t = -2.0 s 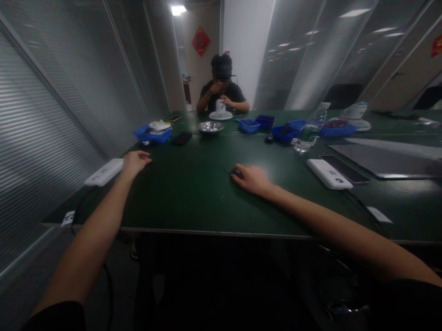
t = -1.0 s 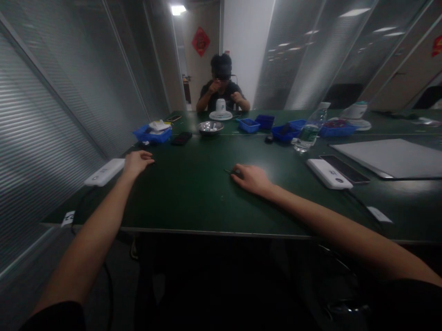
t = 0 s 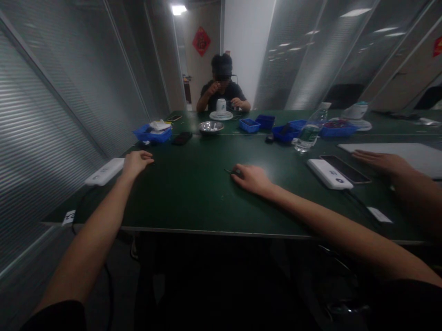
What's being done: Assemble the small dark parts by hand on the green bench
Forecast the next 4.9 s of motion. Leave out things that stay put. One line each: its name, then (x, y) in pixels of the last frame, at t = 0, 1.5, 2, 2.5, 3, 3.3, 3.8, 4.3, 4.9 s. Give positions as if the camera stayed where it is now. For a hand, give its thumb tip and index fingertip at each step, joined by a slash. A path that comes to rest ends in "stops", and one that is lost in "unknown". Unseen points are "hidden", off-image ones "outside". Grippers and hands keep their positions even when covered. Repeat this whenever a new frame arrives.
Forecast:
thin dark hand tool: (233, 172) (233, 172) (233, 172) (227, 177) (223, 177) (223, 179) stops
small black part: (152, 162) (157, 162) (161, 161) (206, 172) (208, 175) (209, 177) (209, 178) stops
left hand: (153, 162)/(152, 158) (158, 163)/(156, 164) (163, 164)/(162, 163) (199, 177)/(205, 179) (204, 178)/(208, 171) (205, 180)/(209, 174) (207, 182)/(210, 177) (207, 182)/(210, 183) (207, 182)/(210, 183)
right hand: (233, 176)/(235, 172) (233, 177)/(235, 172) (233, 177)/(235, 173) (229, 183)/(227, 178) (226, 183)/(224, 177) (227, 184)/(223, 179) (226, 185)/(223, 179) (227, 187)/(222, 180) (225, 189)/(220, 182)

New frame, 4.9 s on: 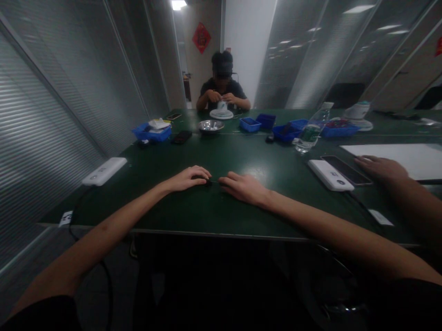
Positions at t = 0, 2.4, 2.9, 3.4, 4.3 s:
thin dark hand tool: (220, 182) hidden hidden hidden (231, 173)
small black part: (209, 182) (143, 159) stops
left hand: (207, 183)/(210, 183) (149, 161)/(145, 160) (140, 164)/(138, 163) (139, 164)/(139, 163) (148, 158)/(148, 158)

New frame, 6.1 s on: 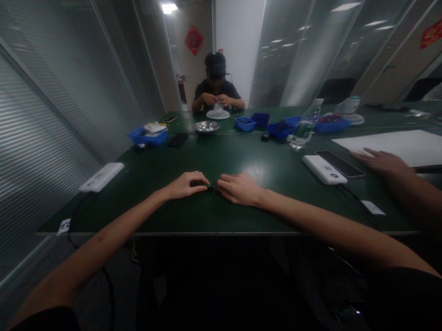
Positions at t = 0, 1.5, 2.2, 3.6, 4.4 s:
thin dark hand tool: (217, 188) (214, 185) (213, 183) (218, 180) (224, 175)
small black part: (209, 188) (210, 187) (209, 185) (204, 184) (175, 164)
left hand: (207, 189)/(210, 186) (210, 190)/(212, 189) (209, 192)/(214, 181) (203, 188)/(206, 184) (177, 169)/(178, 164)
right hand: (221, 191)/(221, 189) (218, 192)/(215, 187) (218, 193)/(211, 188) (222, 183)/(217, 178) (227, 178)/(222, 174)

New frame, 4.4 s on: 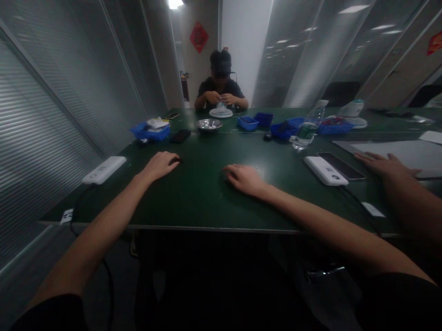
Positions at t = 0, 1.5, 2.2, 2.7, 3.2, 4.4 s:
thin dark hand tool: (226, 173) (227, 174) (228, 174) (217, 180) (217, 179) (227, 172)
small black part: (178, 160) (154, 157) (155, 158) (210, 181) (211, 180) (181, 163)
left hand: (178, 165)/(180, 161) (153, 155)/(152, 156) (160, 161)/(159, 158) (209, 183)/(213, 179) (210, 182)/(215, 177) (184, 168)/(188, 162)
right hand: (228, 176)/(224, 171) (228, 176)/(224, 172) (228, 176)/(224, 172) (224, 186)/(216, 179) (224, 187)/(215, 179) (230, 174)/(225, 168)

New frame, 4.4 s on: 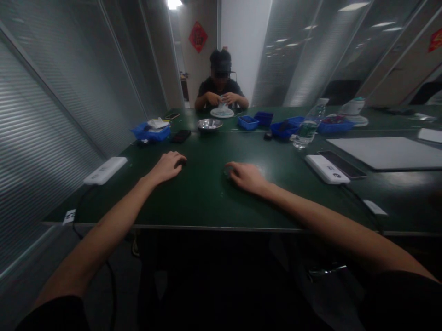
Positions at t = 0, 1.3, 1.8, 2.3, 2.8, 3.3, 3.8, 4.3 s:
small black part: (182, 163) (177, 160) (168, 160) (171, 161) (151, 158) (150, 158) (142, 160) (142, 160)
left hand: (185, 167)/(189, 162) (178, 160)/(181, 159) (166, 155)/(170, 153) (172, 159)/(177, 156) (148, 163)/(153, 157) (150, 159)/(154, 153) (135, 150)/(135, 148) (143, 156)/(144, 155)

